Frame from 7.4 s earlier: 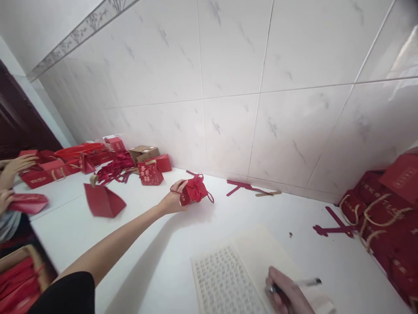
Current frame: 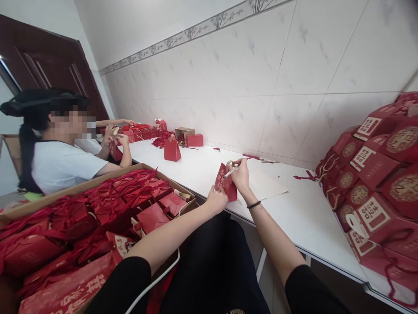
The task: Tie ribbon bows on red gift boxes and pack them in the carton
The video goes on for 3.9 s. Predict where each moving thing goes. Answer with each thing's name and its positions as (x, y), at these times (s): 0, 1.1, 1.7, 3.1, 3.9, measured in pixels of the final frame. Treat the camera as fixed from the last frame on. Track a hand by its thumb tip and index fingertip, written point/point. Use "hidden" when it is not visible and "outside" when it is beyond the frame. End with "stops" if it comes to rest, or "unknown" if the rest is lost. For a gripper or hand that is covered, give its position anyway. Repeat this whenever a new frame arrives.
red floral gift box with gold characters: (225, 183) (223, 215) (217, 187) (214, 183) (205, 178)
clear pen with black cap: (232, 171) (258, 190) (230, 191) (227, 191) (232, 187)
left hand: (225, 199)/(226, 191) (226, 176)/(230, 175) (218, 177)/(223, 175) (218, 176)/(223, 168) (201, 170)/(205, 168)
right hand: (228, 165)/(236, 164) (231, 170)/(246, 171) (223, 179)/(227, 179) (223, 178)/(225, 180) (218, 174)/(224, 171)

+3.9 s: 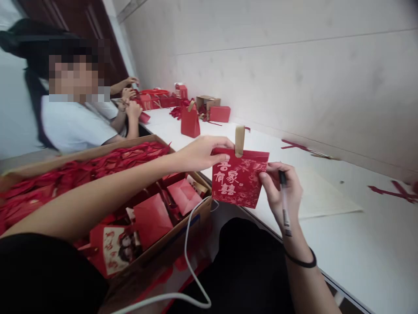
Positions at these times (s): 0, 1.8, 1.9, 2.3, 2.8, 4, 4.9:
red floral gift box with gold characters: (237, 179) outside outside (51, 304) (54, 300) hidden hidden
clear pen with black cap: (285, 202) (79, 241) (81, 240) (95, 235) (114, 218) (351, 192) (345, 203)
left hand: (228, 159)/(235, 156) outside/(32, 289) outside/(30, 293) (26, 286)/(36, 289) (45, 269)/(51, 276) (212, 181)/(211, 172) (300, 191)/(297, 179)
right hand: (260, 172)/(269, 168) (60, 237)/(90, 227) (63, 236)/(91, 226) (75, 232)/(98, 226) (88, 222)/(105, 223) (327, 173)/(321, 186) (310, 186)/(317, 198)

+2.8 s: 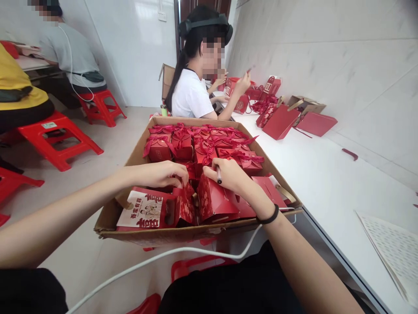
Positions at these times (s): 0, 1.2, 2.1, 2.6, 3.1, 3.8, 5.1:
clear pen with black cap: (219, 175) outside outside outside outside outside hidden
left hand: (184, 184)/(184, 190) (338, 194)/(322, 182) outside outside outside outside (290, 124)/(284, 121)
right hand: (205, 169)/(210, 175) outside outside outside outside outside unknown

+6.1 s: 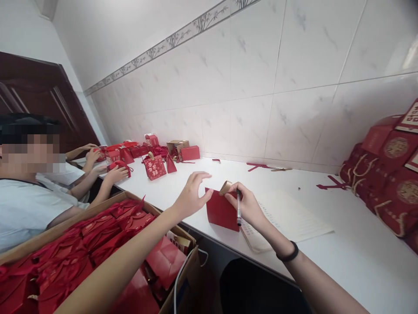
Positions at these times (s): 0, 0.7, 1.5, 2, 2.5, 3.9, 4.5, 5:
plain red gift box with gold loop: (223, 210) (223, 211) (218, 216) (22, 313) hidden hidden outside hidden
clear pen with black cap: (238, 207) (244, 193) (254, 196) (192, 279) outside outside (318, 236) (304, 211)
left hand: (210, 189)/(212, 180) (224, 182)/(221, 189) (214, 194)/(212, 191) (15, 264)/(45, 241) unknown
right hand: (226, 194)/(230, 195) (226, 190)/(232, 192) (230, 184)/(235, 190) (150, 270)/(158, 227) outside outside (279, 213)/(275, 216) (289, 200)/(283, 215)

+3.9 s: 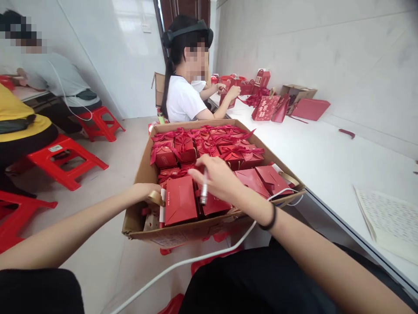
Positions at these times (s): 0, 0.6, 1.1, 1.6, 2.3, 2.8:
plain red gift box with gold loop: (180, 201) (188, 189) hidden hidden hidden hidden
clear pen with black cap: (204, 187) outside outside outside outside outside
right hand: (190, 172)/(197, 168) outside outside outside (408, 219)/outside (406, 225)/outside

